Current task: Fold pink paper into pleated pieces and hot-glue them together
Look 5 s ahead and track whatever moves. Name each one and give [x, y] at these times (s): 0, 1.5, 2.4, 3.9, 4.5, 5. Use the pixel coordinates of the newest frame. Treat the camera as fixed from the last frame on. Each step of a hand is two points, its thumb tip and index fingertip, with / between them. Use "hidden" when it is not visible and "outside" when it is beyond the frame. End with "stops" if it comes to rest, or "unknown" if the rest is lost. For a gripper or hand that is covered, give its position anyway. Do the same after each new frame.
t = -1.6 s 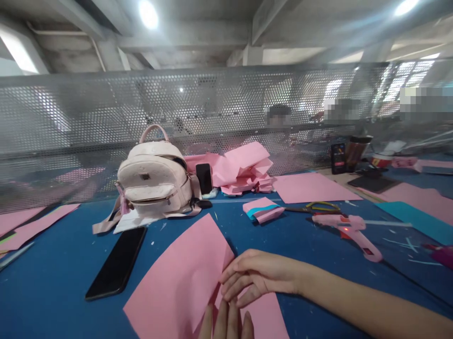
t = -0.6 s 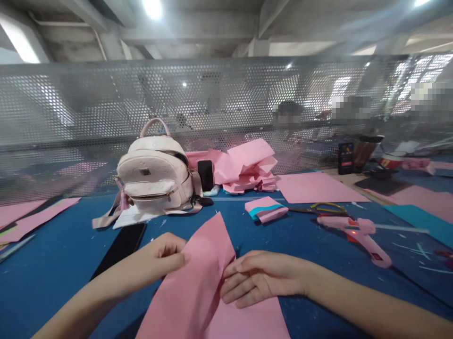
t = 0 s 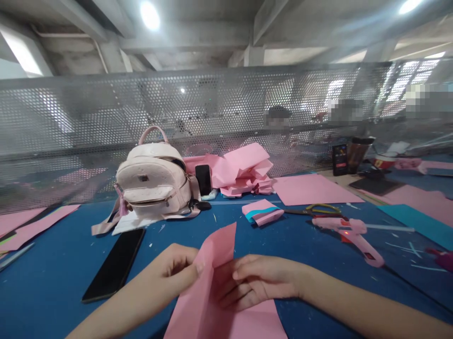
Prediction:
pink paper sheet: [212, 292] [217, 287] [216, 286] [203, 273] [209, 252] [207, 243]
left hand: [213, 260]/[184, 280] [214, 257]/[188, 269] [213, 251]/[186, 265] [192, 223]/[190, 218] [227, 303]/[227, 266] [215, 254]/[206, 274]
right hand: [236, 283]/[224, 285] [240, 297]/[216, 282] [238, 296]/[216, 275] [238, 271]/[222, 252] [226, 264]/[220, 250] [228, 274]/[226, 283]

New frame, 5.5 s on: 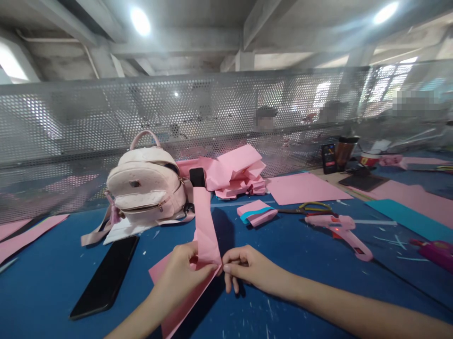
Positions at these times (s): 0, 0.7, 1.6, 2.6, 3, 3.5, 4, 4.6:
pink paper sheet: [202, 250] [194, 239] [206, 260] [211, 263] [215, 260] [217, 260] [216, 263] [221, 254]
left hand: [215, 263]/[216, 266] [218, 261]/[220, 275] [233, 300]/[238, 308] [207, 320]/[220, 292] [211, 312]/[217, 284] [221, 303]/[223, 311] [216, 302]/[216, 313] [206, 286]/[212, 292]
right hand: [221, 270]/[223, 278] [225, 254]/[223, 263] [239, 300]/[213, 269] [228, 224]/[229, 220] [239, 217]/[239, 216] [234, 241]/[233, 241] [231, 240]/[224, 236] [227, 219]/[221, 215]

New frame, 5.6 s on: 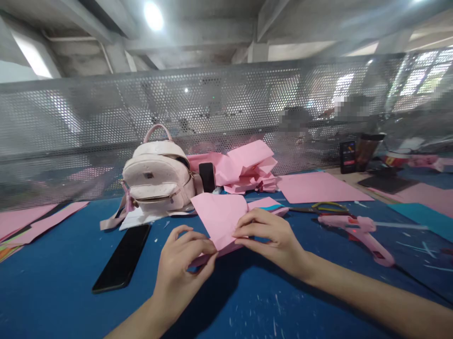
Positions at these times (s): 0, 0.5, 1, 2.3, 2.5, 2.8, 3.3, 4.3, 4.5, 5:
pink paper sheet: [221, 221] [220, 218] [223, 223] [227, 220] [226, 220] [224, 223] [226, 219] [228, 221] [220, 218] [224, 233]
left hand: [212, 248]/[216, 255] [211, 246]/[214, 253] [212, 252]/[216, 260] [215, 247]/[222, 247] [219, 250]/[224, 253] [220, 257]/[223, 264] [209, 239]/[211, 247] [218, 252]/[233, 257] [213, 251]/[232, 254] [220, 267]/[229, 264]
right hand: [238, 240]/[232, 237] [236, 238]/[233, 227] [241, 242]/[237, 243] [239, 243]/[236, 247] [237, 251]/[234, 253] [239, 258]/[234, 262] [245, 243]/[241, 243] [250, 244]/[244, 244] [244, 242]/[243, 238] [245, 222]/[235, 215]

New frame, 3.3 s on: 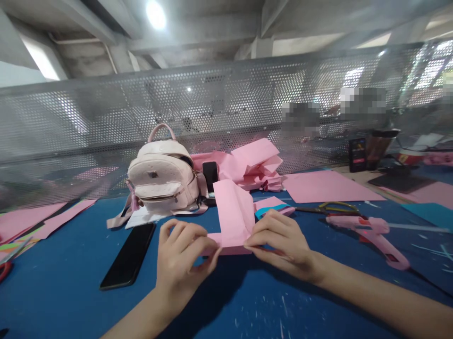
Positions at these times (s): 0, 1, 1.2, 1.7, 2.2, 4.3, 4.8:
pink paper sheet: [232, 219] [233, 221] [225, 219] [230, 233] [221, 240] hidden hidden
folded pink paper with blue strip: [273, 206] [273, 206] [273, 206] [275, 207] [279, 214] stops
left hand: [214, 239]/[216, 248] [223, 253]/[239, 258] [219, 253]/[238, 256] [226, 268]/[235, 265] [230, 288]/[236, 287] unknown
right hand: [251, 244]/[248, 245] [257, 246]/[251, 245] [250, 244]/[249, 239] [250, 222]/[240, 215] [256, 260]/[252, 265] unknown

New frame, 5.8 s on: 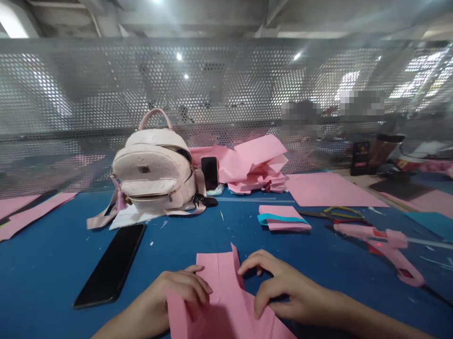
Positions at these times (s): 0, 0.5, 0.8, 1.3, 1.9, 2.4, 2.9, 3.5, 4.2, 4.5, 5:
pink paper sheet: [226, 301] [239, 303] [238, 302] [219, 246] [219, 251] [220, 257] [221, 259] [228, 252] [240, 252] [227, 262] [234, 265]
left hand: [196, 310]/[202, 331] [199, 313]/[210, 310] [204, 312]/[210, 319] [198, 293]/[199, 278] [205, 296]/[208, 275] [210, 294]/[210, 282] [209, 296]/[212, 282] [217, 304]/[216, 280] outside [224, 329]/outside [202, 306]/[219, 320]
right hand: [265, 304]/[256, 321] [252, 302]/[246, 309] [253, 299]/[250, 307] [266, 301]/[257, 283] [263, 280]/[256, 275] [263, 276]/[258, 271] [264, 278]/[261, 276] [270, 274]/[269, 272] [266, 309]/[261, 308] [254, 329]/[250, 332] [258, 330]/[255, 333]

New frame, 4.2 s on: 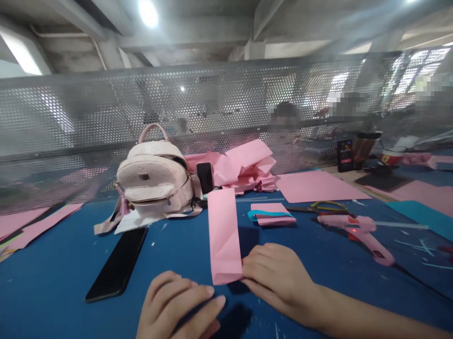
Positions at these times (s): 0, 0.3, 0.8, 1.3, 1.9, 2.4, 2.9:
pink paper sheet: [224, 237] [213, 245] [218, 246] [217, 251] [217, 257] [202, 269] [219, 257]
left hand: [206, 304]/[219, 301] [209, 293]/[219, 306] [192, 278]/[204, 284] [227, 311]/[195, 250] [207, 291]/[191, 245] [215, 329]/[238, 313] [211, 318]/[227, 302]
right hand: [243, 277]/[240, 278] [233, 293]/[231, 297] [236, 293]/[233, 295] [235, 300]/[235, 302] [238, 307]/[232, 306] outside outside

